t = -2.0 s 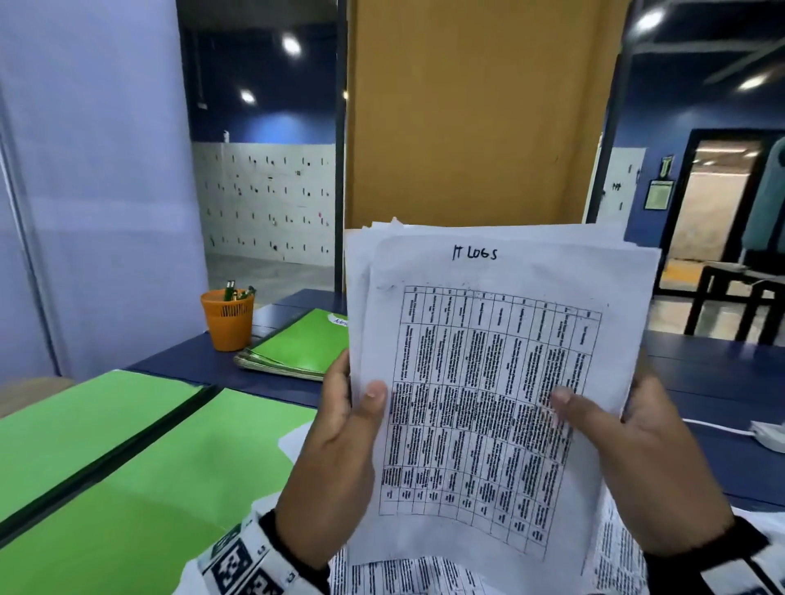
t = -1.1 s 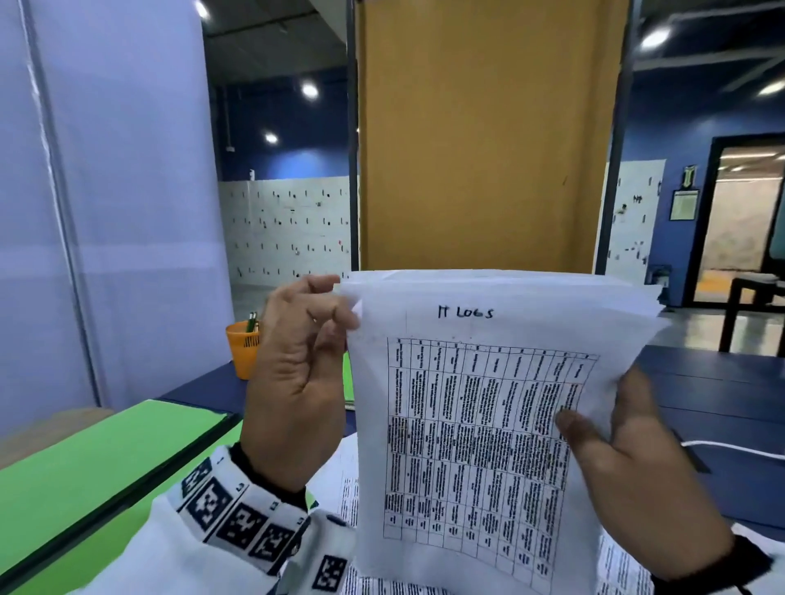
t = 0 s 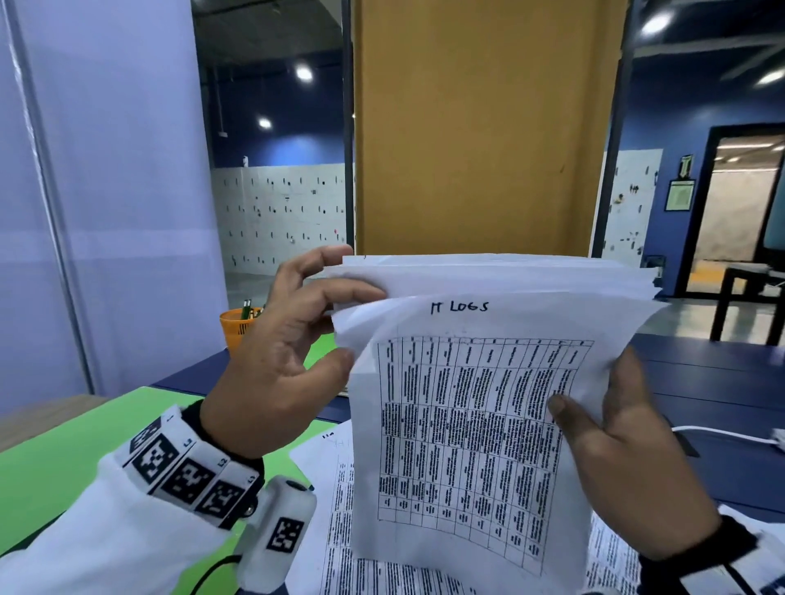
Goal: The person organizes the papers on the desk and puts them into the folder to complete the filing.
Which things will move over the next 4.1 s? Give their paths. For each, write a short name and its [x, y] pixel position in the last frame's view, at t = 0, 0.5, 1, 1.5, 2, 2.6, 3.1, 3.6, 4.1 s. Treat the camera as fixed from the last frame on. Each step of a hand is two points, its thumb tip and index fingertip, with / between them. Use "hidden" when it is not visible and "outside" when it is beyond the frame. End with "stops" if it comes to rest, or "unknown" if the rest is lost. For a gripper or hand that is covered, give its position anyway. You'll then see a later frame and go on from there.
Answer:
stack of printed papers: [478, 417] [473, 420] [475, 421] [465, 411] [450, 419] [464, 397] [457, 398] [403, 387] [384, 373]
left hand: [354, 353]/[383, 310] [356, 289]/[354, 315] [341, 283]/[324, 241] [400, 398]/[397, 349] [398, 435]/[392, 421] [388, 431]/[387, 431] [408, 461]/[416, 451] [361, 435]/[377, 440] [348, 434]/[357, 407]
right hand: [550, 397]/[563, 346] [547, 398]/[560, 354] [548, 394]/[570, 325] [554, 388]/[567, 365] [535, 472]/[531, 417] [547, 447]/[549, 435] [555, 440]/[541, 400] [690, 572]/[663, 552] outside

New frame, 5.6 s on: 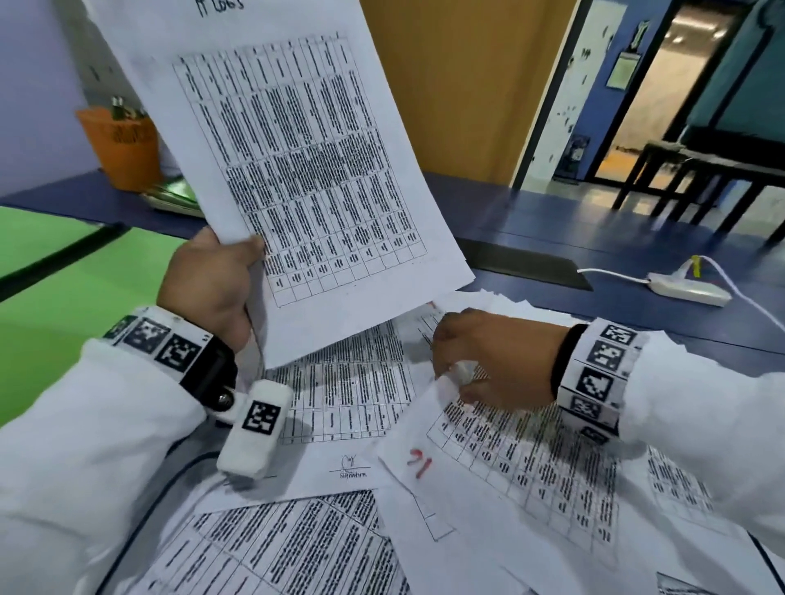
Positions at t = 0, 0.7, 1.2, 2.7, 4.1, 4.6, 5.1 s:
stack of printed papers: [300, 172] [311, 174] [322, 208] [428, 205] [234, 107] [113, 67] [179, 94]
printed sheet marked 16: [527, 466] [530, 403] [473, 195] [453, 151] [214, 100] [90, 57] [158, 81]
printed sheet marked 21: hidden hidden hidden [466, 425] [547, 436] [382, 382] [379, 358]
left hand: [261, 235]/[263, 226] [268, 243]/[272, 221] [334, 258]/[341, 243] [344, 268]/[349, 248] [183, 192]/[170, 191] [110, 157]/[91, 154] [149, 181]/[129, 175]
right hand: [457, 398]/[428, 375] [480, 355]/[462, 339] [542, 169]/[547, 175] [495, 255]/[499, 229] [473, 402]/[453, 381] [432, 301]/[459, 309] unknown

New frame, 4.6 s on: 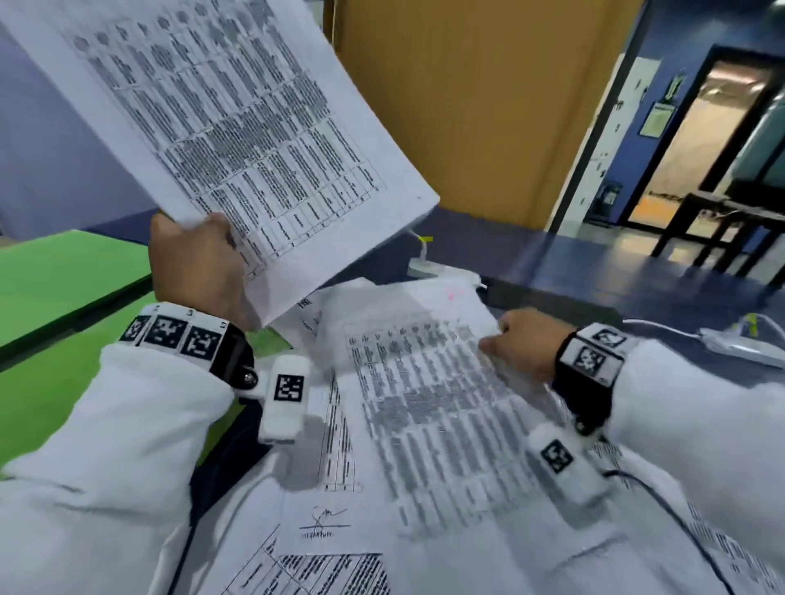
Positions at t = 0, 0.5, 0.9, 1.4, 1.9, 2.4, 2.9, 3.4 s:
stack of printed papers: [233, 135] [279, 155] [291, 183] [378, 245] [490, 326] [517, 268] [507, 281] [488, 260]
printed sheet marked 16: [233, 135] [279, 155] [291, 183] [378, 245] hidden hidden hidden hidden
printed sheet marked 21: [435, 423] [433, 399] [430, 381] [580, 282] [504, 310] [525, 265] [514, 279] [493, 259]
left hand: [218, 206]/[204, 203] [245, 227]/[230, 221] [260, 246]/[255, 239] [332, 289]/[339, 279] [420, 268]/[436, 298] [425, 309]/[415, 258] [422, 354]/[423, 312] [399, 352]/[414, 323]

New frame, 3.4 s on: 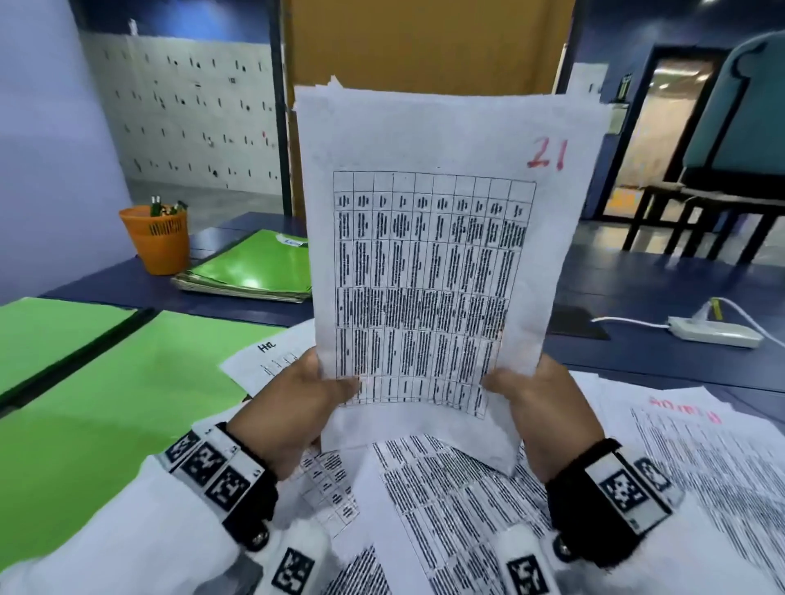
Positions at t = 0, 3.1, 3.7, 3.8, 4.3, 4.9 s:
stack of printed papers: [429, 282] [334, 242] [323, 287] [348, 299] [458, 326] [472, 316]
printed sheet marked 21: [429, 282] [334, 242] [323, 287] [348, 299] hidden hidden
printed sheet marked 9: hidden [726, 516] [528, 311] [500, 292] [471, 315] [472, 316]
left hand: [352, 387]/[365, 355] [309, 328]/[308, 311] [323, 364]/[333, 344] [341, 379]/[355, 353] [362, 333]/[394, 345] [377, 408]/[393, 370]
right hand: [481, 377]/[480, 363] outside [593, 251]/[602, 228] [553, 260]/[556, 247] [551, 283]/[562, 272] [549, 361]/[562, 326]

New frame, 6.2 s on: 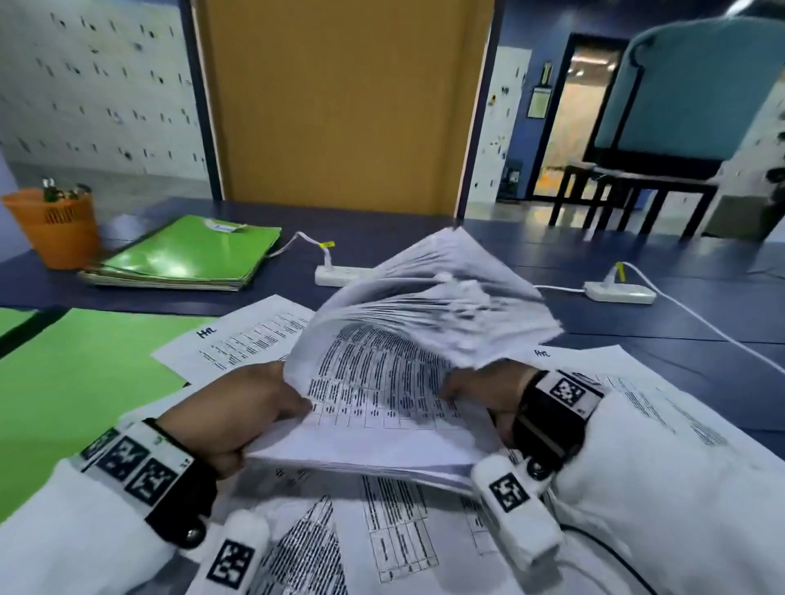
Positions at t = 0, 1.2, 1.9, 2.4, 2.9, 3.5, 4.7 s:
stack of printed papers: [399, 362] [283, 268] [276, 255] [277, 254] [258, 252] [384, 332] [387, 323]
printed sheet marked 9: [380, 386] [283, 268] [276, 255] [277, 254] [258, 252] hidden hidden
printed sheet marked HR: [638, 399] [608, 456] [490, 439] [494, 427] [554, 302] [387, 315] [360, 298]
left hand: [316, 416]/[329, 396] [251, 340]/[250, 327] [241, 335]/[241, 320] [238, 335]/[235, 323] [224, 342]/[231, 313] [311, 391]/[341, 357] [300, 350]/[300, 317]
right hand: [428, 389]/[430, 384] [635, 419]/[652, 405] [541, 408]/[568, 408] [536, 404]/[551, 397] [619, 230]/[607, 191] [455, 304]/[456, 310] [460, 313]/[460, 282]

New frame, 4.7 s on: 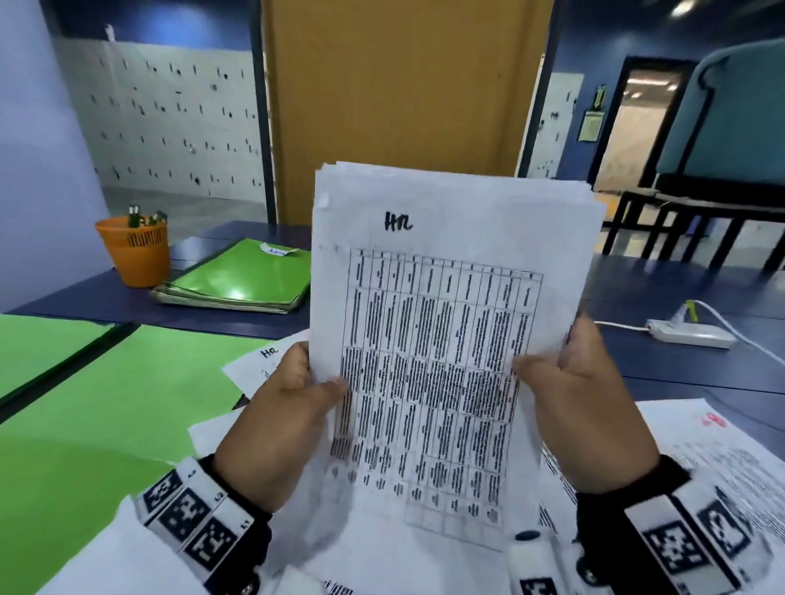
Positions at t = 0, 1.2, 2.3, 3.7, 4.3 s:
stack of printed papers: [435, 362] [432, 300] [449, 305] [699, 305] [696, 308]
printed sheet marked HR: [435, 374] [432, 300] [449, 305] [699, 305] [696, 308]
printed sheet with handwritten heading: hidden hidden hidden [465, 516] [457, 483]
left hand: [347, 383]/[348, 349] [339, 299]/[345, 267] [366, 337]/[364, 310] [408, 488]/[361, 471] [433, 438]/[387, 416]
right hand: [515, 357]/[516, 325] [521, 257]/[536, 251] [516, 344]/[527, 326] [721, 373]/[751, 340] [713, 373]/[746, 341]

